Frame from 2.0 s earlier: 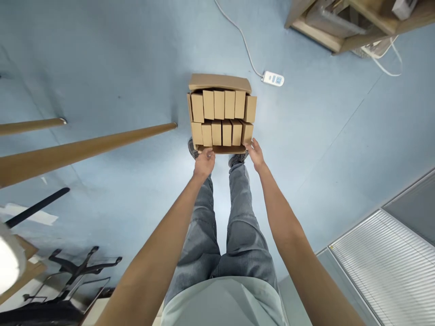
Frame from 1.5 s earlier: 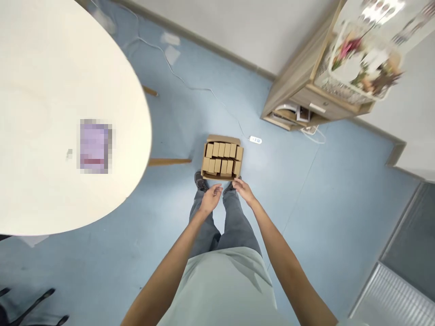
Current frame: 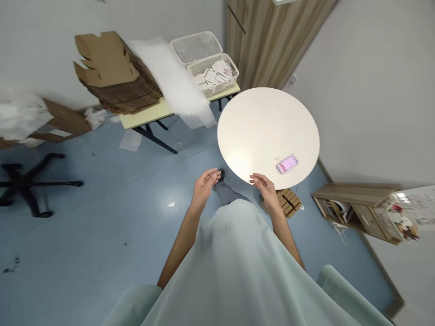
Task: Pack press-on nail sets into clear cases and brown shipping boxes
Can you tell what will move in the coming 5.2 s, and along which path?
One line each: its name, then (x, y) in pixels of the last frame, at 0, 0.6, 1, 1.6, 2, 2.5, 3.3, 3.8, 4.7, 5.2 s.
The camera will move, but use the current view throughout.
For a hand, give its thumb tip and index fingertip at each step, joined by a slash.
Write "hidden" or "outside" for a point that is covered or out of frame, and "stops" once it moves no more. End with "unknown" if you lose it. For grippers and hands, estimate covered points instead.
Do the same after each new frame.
card of pink press-on nails: hidden hidden hidden hidden hidden (218, 80) (237, 92) (227, 85) (225, 90) (221, 82)
left hand: (217, 173)/(218, 170) (180, 109)/(182, 114) (201, 89)/(202, 90) unknown
right hand: (254, 178)/(252, 175) (214, 120)/(214, 123) (225, 114)/(228, 120) (213, 102)/(218, 113) (218, 95)/(222, 104) (221, 90)/(222, 101) (239, 84)/(239, 102) (229, 80)/(230, 96) (231, 85)/(230, 99) (229, 76)/(227, 96)

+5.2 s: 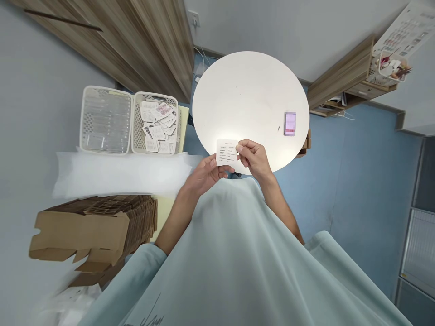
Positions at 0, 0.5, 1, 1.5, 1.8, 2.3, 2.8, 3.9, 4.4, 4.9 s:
card of pink press-on nails: (227, 152) (222, 146) (227, 148) (223, 149) (224, 148) (229, 145) (229, 146) (235, 149) (248, 148) (235, 154)
left hand: (218, 158)/(231, 157) (229, 157)/(218, 143) (219, 149)/(215, 150) (211, 141)/(213, 149) (215, 144)/(214, 148) (227, 154)/(217, 140) (222, 148)/(217, 142) (239, 153)/(230, 145) (259, 155)/(254, 154) (233, 155)/(230, 150)
right hand: (235, 144)/(236, 151) (223, 149)/(228, 152) (232, 145)/(236, 150) (231, 150)/(230, 150) (233, 150)/(231, 150) (236, 145)/(238, 144) (236, 148)/(236, 147) (234, 158)/(234, 138) (242, 157)/(242, 137) (237, 160)/(235, 145)

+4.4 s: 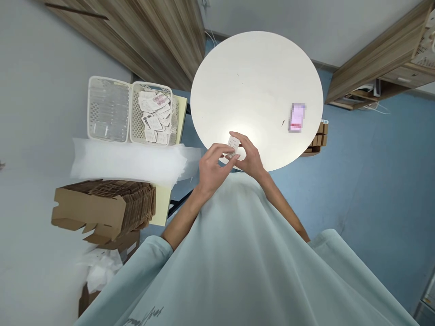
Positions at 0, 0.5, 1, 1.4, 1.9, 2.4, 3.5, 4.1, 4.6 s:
card of pink press-on nails: (233, 145) (226, 150) (222, 146) (222, 146) (222, 146) (222, 146) (222, 146) (222, 146) hidden
clear plastic hinged case: hidden hidden hidden hidden hidden (96, 127) (179, 150) (238, 160) (246, 157)
left hand: (240, 154)/(235, 153) (221, 151)/(218, 146) (206, 150)/(208, 145) (172, 151)/(174, 145) (124, 134)/(115, 127) (112, 134)/(99, 125) (178, 161)/(180, 134) (239, 170)/(238, 149) (243, 165)/(239, 140)
right hand: (225, 155)/(226, 133) (227, 156)/(226, 141) (223, 155)/(224, 138) (199, 154)/(199, 139) (166, 151)/(166, 138) (163, 153)/(166, 143) (163, 156)/(180, 134) (235, 166)/(235, 147) (248, 162)/(245, 146)

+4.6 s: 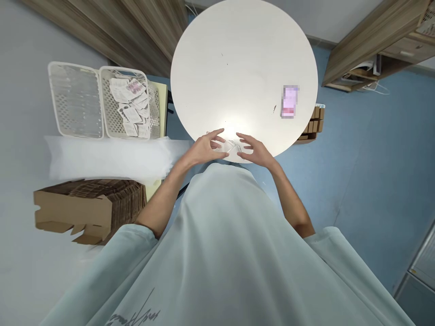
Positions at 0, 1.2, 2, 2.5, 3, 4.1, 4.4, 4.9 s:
card of pink press-on nails: hidden (209, 136) (216, 138) (204, 141) (212, 150) (214, 156) (210, 151) (209, 147)
clear plastic hinged case: (232, 148) (164, 138) (165, 139) (195, 135) (206, 138) (208, 146) (203, 150) (204, 147)
left hand: (230, 157)/(225, 129) (172, 134)/(175, 139) (174, 137)/(178, 138) (198, 132)/(203, 134) (205, 132)/(210, 134) (208, 143)/(214, 140) (201, 131)/(211, 135) (205, 138)/(211, 132)
right hand: (235, 153)/(232, 135) (210, 131)/(212, 130) (219, 134)/(222, 134) (206, 138)/(215, 137) (217, 147)/(217, 145) (220, 119)/(224, 126) (216, 142)/(218, 139) (215, 155)/(227, 148)

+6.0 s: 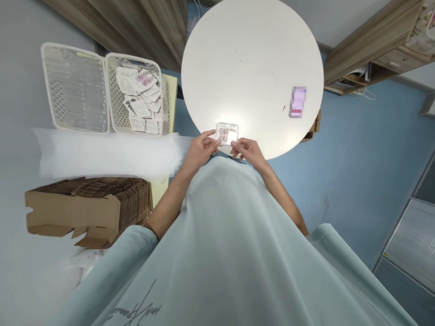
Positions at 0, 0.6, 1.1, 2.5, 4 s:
card of pink press-on nails: (226, 135) (208, 128) (210, 129) (189, 134) hidden
clear plastic hinged case: (227, 135) (208, 127) (210, 129) (189, 134) hidden
white foam wrapping sheet: hidden hidden hidden (154, 154) (235, 127)
left hand: (223, 140)/(217, 132) (206, 131)/(205, 128) (208, 136)/(209, 133) (148, 161)/(153, 154) (225, 125)/(228, 126)
right hand: (230, 140)/(234, 150) (215, 134)/(217, 135) (215, 138)/(215, 139) (157, 155)/(157, 154) (245, 120)/(245, 135)

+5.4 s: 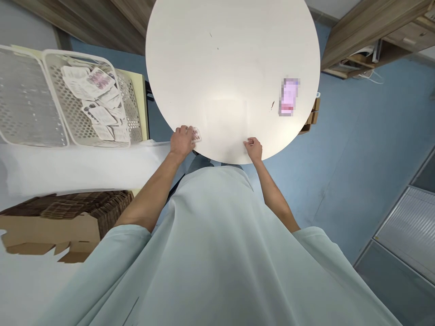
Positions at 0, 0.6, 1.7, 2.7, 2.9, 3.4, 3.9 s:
card of pink press-on nails: (194, 136) (222, 142) hidden hidden hidden hidden hidden
clear plastic hinged case: (194, 136) (221, 142) hidden (221, 143) (221, 143) (220, 143) hidden
left hand: (193, 142)/(192, 129) (218, 149)/(221, 134) (214, 141)/(214, 142) (212, 144)/(214, 144) (211, 144)/(213, 145) (212, 144)/(214, 138) (222, 156)/(224, 140)
right hand: (244, 142)/(246, 141) (245, 145)/(245, 146) (216, 148)/(215, 150) (225, 140)/(227, 141) stops

